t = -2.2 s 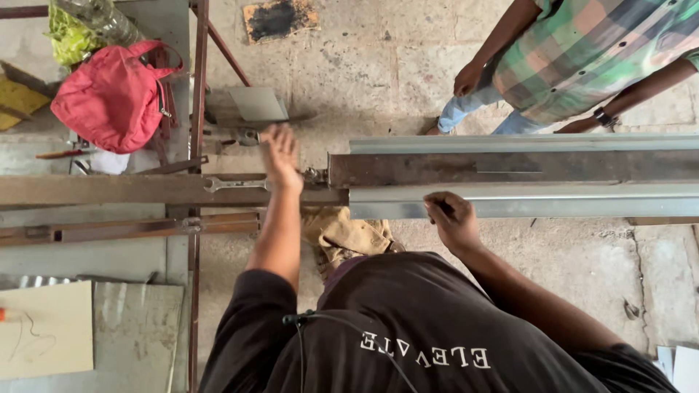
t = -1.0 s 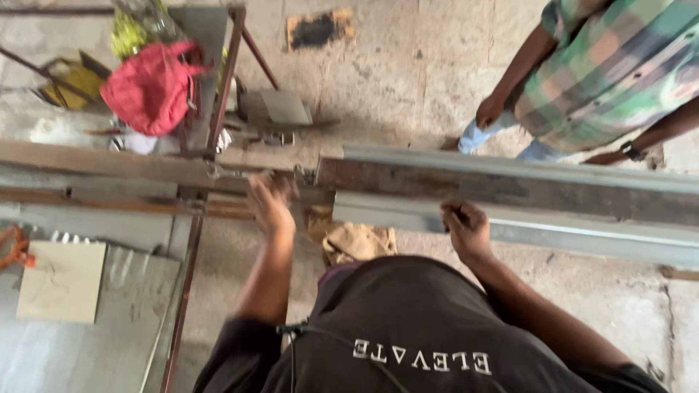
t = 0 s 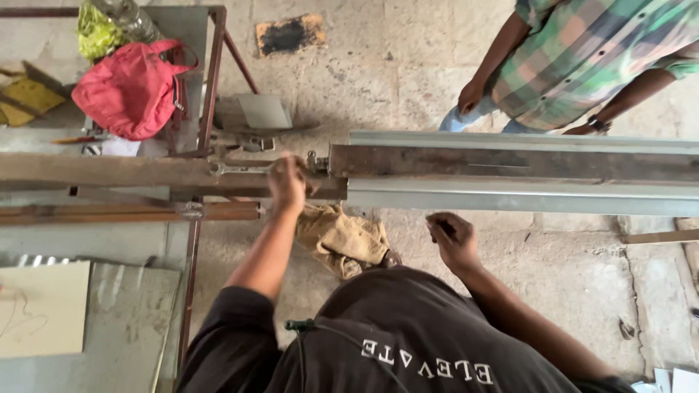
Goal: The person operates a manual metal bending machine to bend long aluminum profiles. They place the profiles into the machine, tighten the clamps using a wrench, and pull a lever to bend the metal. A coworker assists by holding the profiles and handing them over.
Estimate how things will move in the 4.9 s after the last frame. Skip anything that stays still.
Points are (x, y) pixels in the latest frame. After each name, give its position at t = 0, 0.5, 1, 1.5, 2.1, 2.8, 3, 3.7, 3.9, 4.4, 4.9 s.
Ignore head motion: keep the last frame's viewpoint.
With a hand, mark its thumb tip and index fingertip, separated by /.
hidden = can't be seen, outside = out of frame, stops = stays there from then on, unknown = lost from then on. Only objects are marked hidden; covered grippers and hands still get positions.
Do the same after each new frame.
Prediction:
long silver sheet-metal profile: (568, 196) (568, 196) (587, 213) (684, 137) stops
dark steel clamping beam: (568, 165) (568, 165) (568, 165) (547, 202) (625, 202) (627, 195) (622, 193) (640, 198) (639, 198) (615, 195) (538, 205)
metal clamp bolt with nut: (317, 163) (310, 166) (286, 231) stops
left hand: (284, 151)/(297, 160) (272, 147)/(276, 148) (320, 181)/(317, 183) (386, 180)/(379, 187) (402, 163)/(411, 167) (401, 165)/(412, 174) (400, 164)/(411, 172) (407, 164)/(413, 176) (408, 163)/(407, 179) (394, 163)/(410, 170) (377, 198)/(385, 202)
right hand: (433, 224)/(429, 221) (449, 229)/(447, 226) (553, 224)/(550, 222) (649, 196)/(631, 198) outside/(685, 179) outside/(688, 173) outside/(687, 174) outside/(696, 181) outside/(693, 186) outside/(667, 179) (652, 175)/(628, 170)

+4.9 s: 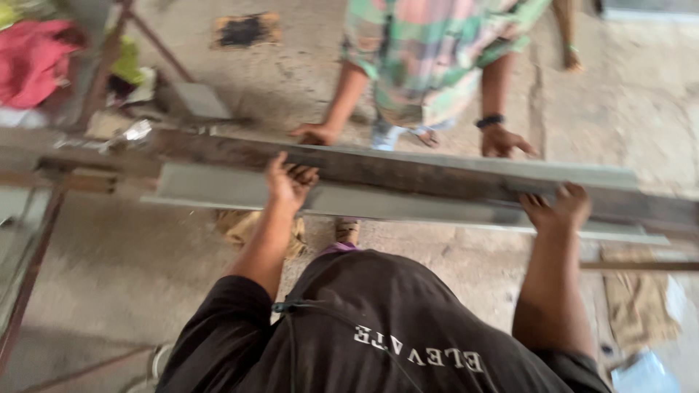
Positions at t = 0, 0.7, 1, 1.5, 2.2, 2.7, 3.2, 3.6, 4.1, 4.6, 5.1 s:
long silver sheet-metal profile: (393, 205) (399, 213) (403, 203) (404, 202) (397, 204) (432, 210) (403, 152) stops
dark steel clamping beam: (404, 175) (398, 121) stops
rusty bending lever with two square handles: (44, 178) (44, 178) (44, 178) (44, 178) (44, 178) (44, 178) (44, 178) (44, 178) outside (19, 110) (25, 117)
left hand: (284, 153)/(297, 161) (312, 219)/(305, 212) (328, 208)/(319, 201) (332, 212)/(324, 207) (338, 209)/(331, 201) (298, 242)/(286, 221) (156, 254)/(150, 247) (87, 236)/(86, 233) (39, 153)/(33, 151) (45, 116)/(44, 122) (47, 115)/(47, 122)
right hand: (569, 184)/(554, 179) (490, 236)/(508, 231) (495, 234)/(511, 233) (497, 226)/(517, 224) (504, 240)/(522, 238) (487, 236)/(511, 229) (264, 221)/(266, 214) (119, 170)/(125, 159) (99, 141)/(107, 136) (109, 115)/(115, 117) (119, 91)/(131, 105)

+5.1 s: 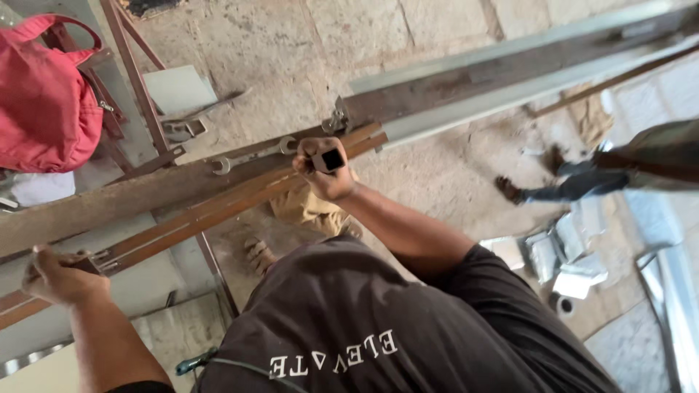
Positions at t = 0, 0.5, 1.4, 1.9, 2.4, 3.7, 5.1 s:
rusty bending lever with two square handles: (109, 260) (88, 258) (213, 213) (416, 162) (508, 146) (641, 114) (600, 102)
metal clamp bolt with nut: (333, 120) (333, 120) (333, 120) (333, 120) (333, 120) (333, 137) (331, 138)
left hand: (31, 245)/(35, 254) (9, 236)/(5, 238) (166, 179)/(183, 203) (341, 180)/(335, 188) (341, 213)/(320, 191) (307, 145)/(307, 129) (320, 142)/(318, 122)
right hand: (294, 156)/(314, 166) (312, 154)/(321, 166) (457, 110)/(446, 132) (635, 70)/(616, 89) (618, 82)/(640, 72) (525, 98)/(521, 114) (518, 106)/(516, 117)

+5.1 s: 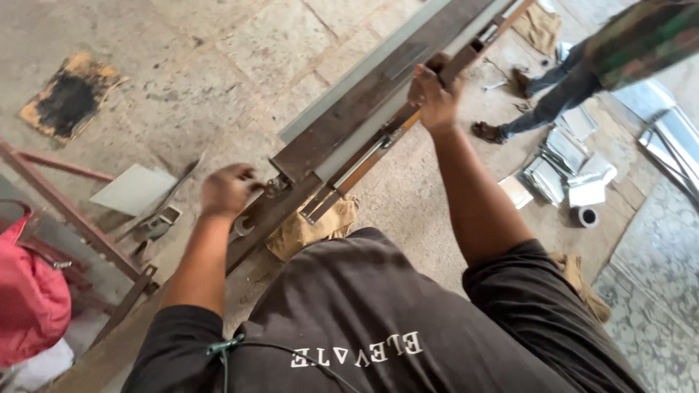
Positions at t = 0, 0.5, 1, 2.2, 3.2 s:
metal clamp bolt with nut: (273, 184) (278, 187) (284, 190) stops
right hand: (420, 69)/(425, 78) (432, 83)/(442, 95) (429, 73)/(439, 85) (426, 69)/(439, 78) (427, 70)/(439, 76)

